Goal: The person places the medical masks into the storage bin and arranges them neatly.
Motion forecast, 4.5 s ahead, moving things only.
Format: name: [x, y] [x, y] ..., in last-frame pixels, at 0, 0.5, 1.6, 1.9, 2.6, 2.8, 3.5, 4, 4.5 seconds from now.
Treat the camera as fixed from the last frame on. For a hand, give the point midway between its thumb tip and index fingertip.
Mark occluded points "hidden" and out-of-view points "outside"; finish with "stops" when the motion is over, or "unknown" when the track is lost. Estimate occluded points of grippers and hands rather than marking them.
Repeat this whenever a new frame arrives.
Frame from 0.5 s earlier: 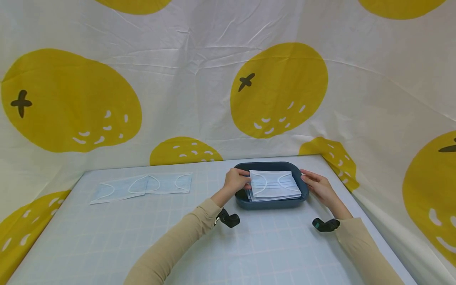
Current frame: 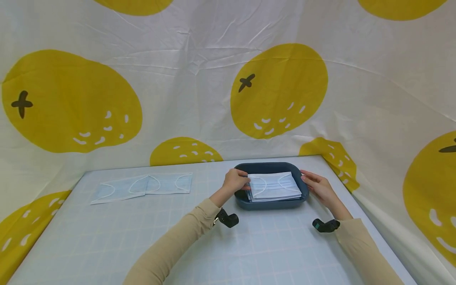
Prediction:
left hand: [249, 178] [244, 174] [209, 172] [194, 174] [169, 180] [163, 181] [136, 177] [119, 174] [106, 182]

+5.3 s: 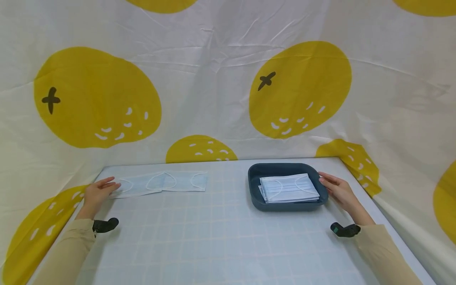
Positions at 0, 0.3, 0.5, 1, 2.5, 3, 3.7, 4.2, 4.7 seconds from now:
light blue medical mask: [138, 185] [138, 185] [138, 185] [138, 185] [143, 185] [143, 185] [143, 182] [153, 179] [167, 178]
left hand: [112, 182] [111, 185] [110, 187] [110, 189] [111, 190] [111, 191] [112, 186] [121, 184] [136, 181]

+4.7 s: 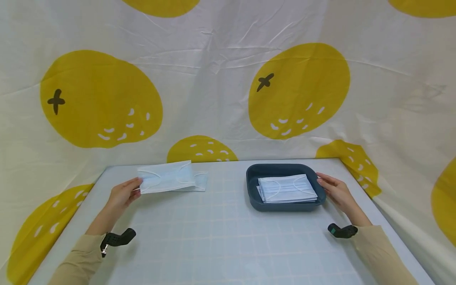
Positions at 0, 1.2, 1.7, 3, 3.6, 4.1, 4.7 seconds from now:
light blue medical mask: [166, 177] [195, 179] [209, 176] [249, 177] [264, 178] [273, 175] [282, 174]
left hand: [137, 180] [167, 184] [181, 179] [222, 175] [238, 175] [249, 172] [259, 170]

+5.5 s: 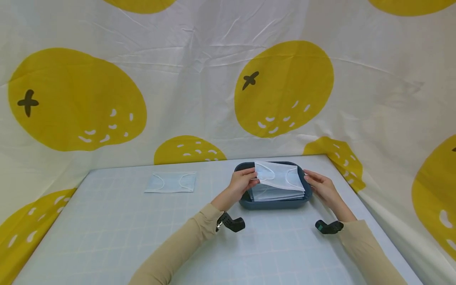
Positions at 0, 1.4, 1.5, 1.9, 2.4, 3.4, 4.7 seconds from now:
light blue medical mask: [278, 176] [278, 182] [278, 182] [277, 183] stops
left hand: [256, 172] [256, 177] [256, 178] [253, 179] [251, 179] [235, 172] [196, 178]

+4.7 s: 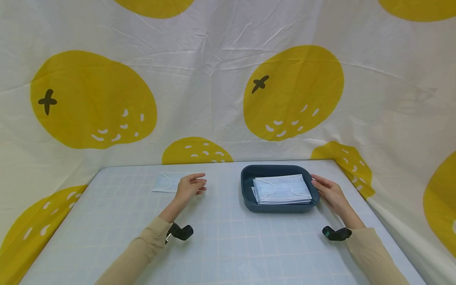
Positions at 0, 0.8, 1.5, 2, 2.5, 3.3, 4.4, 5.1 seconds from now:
left hand: [203, 179] [175, 184] [153, 176] [156, 175] [156, 179] [157, 181] [153, 184] [151, 187]

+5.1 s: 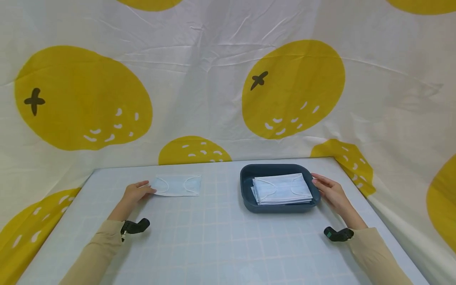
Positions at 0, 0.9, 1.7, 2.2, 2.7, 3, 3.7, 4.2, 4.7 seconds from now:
light blue medical mask: [176, 186] [180, 188] [184, 178] [188, 177] [198, 178] [201, 175] [220, 168] [244, 172] [266, 174]
left hand: [147, 188] [154, 192] [160, 183] [168, 180] [177, 180] [180, 179] [196, 172] [221, 173] [243, 172]

